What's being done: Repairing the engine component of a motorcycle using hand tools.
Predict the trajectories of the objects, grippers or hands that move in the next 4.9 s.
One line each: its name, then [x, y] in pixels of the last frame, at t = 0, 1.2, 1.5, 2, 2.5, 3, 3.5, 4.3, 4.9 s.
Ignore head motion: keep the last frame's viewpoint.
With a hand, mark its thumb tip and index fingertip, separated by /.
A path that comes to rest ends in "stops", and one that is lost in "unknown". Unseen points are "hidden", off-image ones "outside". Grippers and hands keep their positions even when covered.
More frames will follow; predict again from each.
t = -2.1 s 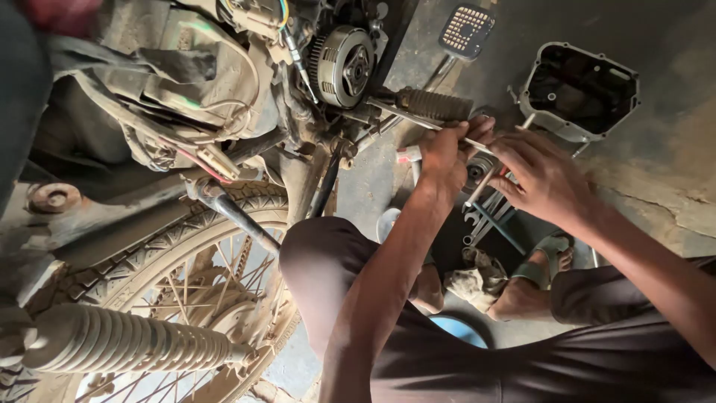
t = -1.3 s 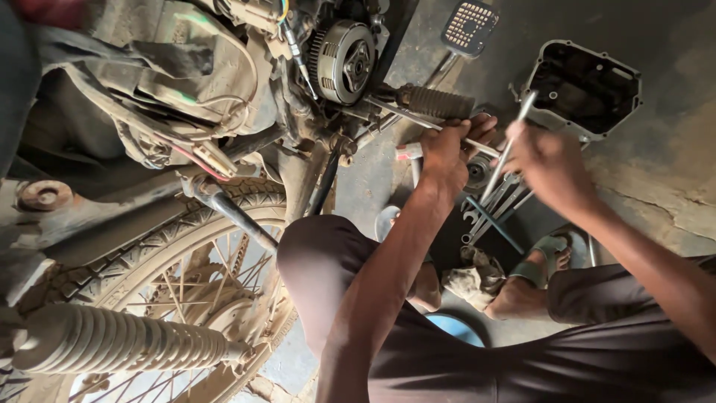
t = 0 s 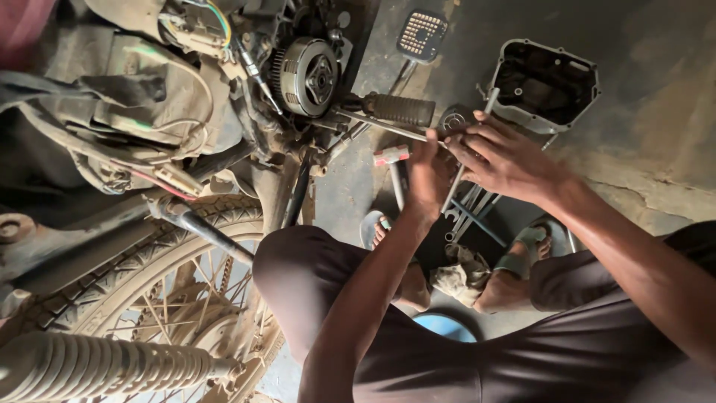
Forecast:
left hand: [429, 132]/[445, 126] [461, 150]/[472, 153] [469, 136]/[470, 173] [476, 145]/[483, 163] [422, 142]/[440, 136] [424, 133]/[438, 120] [461, 144]/[462, 142] [477, 148]/[472, 174] [434, 131]/[469, 118]
right hand: [464, 181]/[450, 143] [456, 151]/[464, 133] [476, 117]/[481, 117] [492, 104]/[497, 91] [472, 154]/[458, 146] [468, 185]/[459, 153] [477, 122]/[474, 112] [500, 115]/[490, 108] [484, 132]/[481, 112]

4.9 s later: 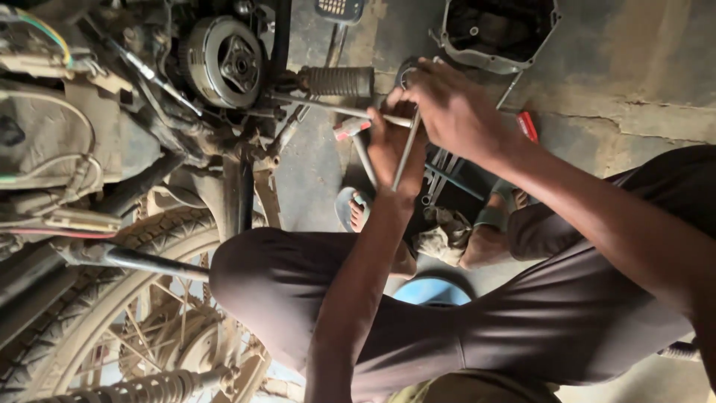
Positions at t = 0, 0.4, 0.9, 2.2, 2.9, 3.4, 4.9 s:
left hand: [369, 110]/[405, 88] [378, 108]/[400, 103] [406, 124]/[419, 118] [371, 104]/[396, 92] [395, 131]/[411, 119] [417, 122]/[424, 96] [417, 110]/[430, 142]
right hand: [424, 101]/[414, 80] [416, 137]/[407, 115] [400, 138]/[413, 115] [426, 119]/[410, 77] [405, 136]/[408, 119] [405, 140]/[404, 121] [416, 57]/[421, 82]

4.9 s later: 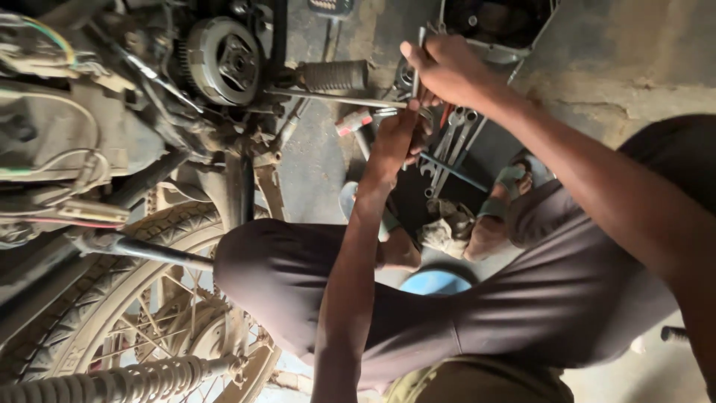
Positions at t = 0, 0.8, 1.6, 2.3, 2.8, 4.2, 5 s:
steel T-handle socket wrench: [345, 100] [345, 95] [335, 92] [348, 84] [347, 90] [339, 93] [344, 97]
left hand: [412, 102]/[426, 133] [398, 99]/[410, 111] [376, 101]/[382, 90] [409, 85]/[426, 115] [414, 87]/[418, 126] [349, 94]/[381, 81] [291, 108]/[277, 102]
right hand: [407, 49]/[414, 74] [435, 80]/[424, 63] [406, 123]/[389, 86] [401, 76]/[406, 106] [411, 44]/[418, 67] [396, 111]/[416, 116] [392, 98]/[398, 110]

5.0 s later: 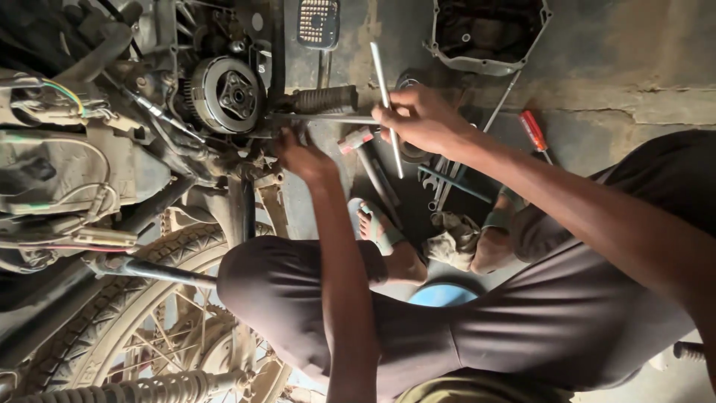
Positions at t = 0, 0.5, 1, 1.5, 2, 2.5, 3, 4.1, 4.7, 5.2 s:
steel T-handle socket wrench: [333, 119] [336, 121] [336, 84] [331, 92] [326, 104] [327, 125] [326, 134] [326, 136] [322, 132] [318, 127]
left hand: [286, 131]/[273, 126] [291, 126]/[267, 121] [277, 122]/[267, 116] [272, 123]/[269, 117] [274, 122]/[264, 120] [265, 134]/[259, 132] [257, 138]/[259, 124] [255, 142]/[254, 127] [254, 141]/[255, 126] [361, 136]/[383, 117]
right hand: [375, 118]/[382, 129] [380, 122]/[375, 117] [393, 90]/[387, 86] [382, 96]/[378, 98] [377, 91]/[373, 94] [377, 129]/[368, 126] [378, 154]/[377, 138] [391, 161]/[361, 150] [367, 148]/[359, 130] [364, 109]/[367, 114]

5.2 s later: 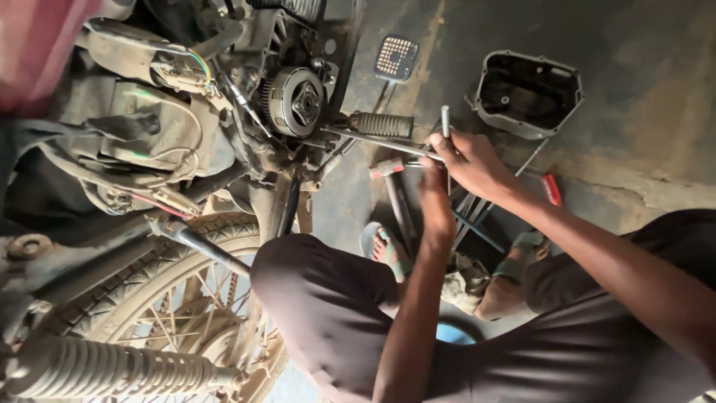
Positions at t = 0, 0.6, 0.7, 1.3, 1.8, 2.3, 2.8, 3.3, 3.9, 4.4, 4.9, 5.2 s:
steel T-handle socket wrench: [386, 142] [382, 155] [386, 157] [379, 154] [380, 156] [383, 161] [384, 158] [381, 155] [396, 150] [387, 148] [377, 147] [383, 146]
left hand: [422, 159]/[443, 148] [357, 152]/[362, 143] [337, 148]/[328, 137] [325, 138]/[319, 125] [327, 137]/[322, 128] [325, 139]/[325, 129] [324, 138]/[327, 128] [384, 169]/[392, 160] [446, 186]/[463, 194] [417, 160]/[427, 154] [415, 148]/[420, 141] [441, 159]/[450, 169]
right hand: [436, 136]/[434, 141] [433, 150]/[442, 146] [438, 154]/[444, 149] [432, 165]/[438, 162] [421, 185]/[422, 173] [424, 178]/[423, 167] [434, 145]/[429, 148] [435, 138]/[435, 143] [465, 103]/[461, 114] [468, 137]/[461, 113] [434, 183]/[443, 171] [432, 154]/[443, 154]

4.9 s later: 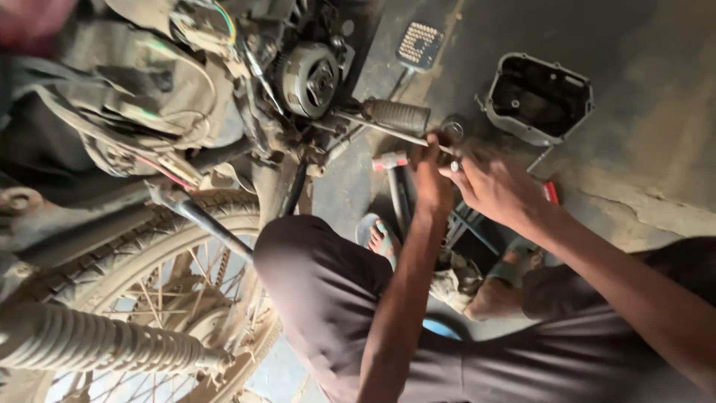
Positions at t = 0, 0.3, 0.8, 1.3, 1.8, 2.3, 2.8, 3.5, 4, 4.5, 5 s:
steel T-handle socket wrench: [396, 133] [399, 134] [411, 138] [412, 140] [406, 137] [416, 138] [417, 133] [410, 147] [410, 137] [414, 138] [411, 144]
left hand: [432, 139]/[438, 133] [454, 154]/[461, 166] [470, 170]/[472, 170] [443, 148]/[475, 147] [441, 144]/[457, 146] [487, 161]/[477, 177] [458, 158]/[474, 157] [448, 158]/[460, 155] [465, 155]/[477, 171] [454, 163]/[475, 162] [449, 163]/[463, 157]
right hand: [451, 174]/[462, 163] [451, 146]/[462, 147] [495, 106]/[491, 116] [499, 155]/[491, 137] [469, 185]/[472, 177] [481, 128]/[478, 125] [487, 114]/[492, 117] [480, 168]/[477, 161] [472, 156]/[472, 157] [484, 121]/[483, 138] [482, 145]/[487, 144]

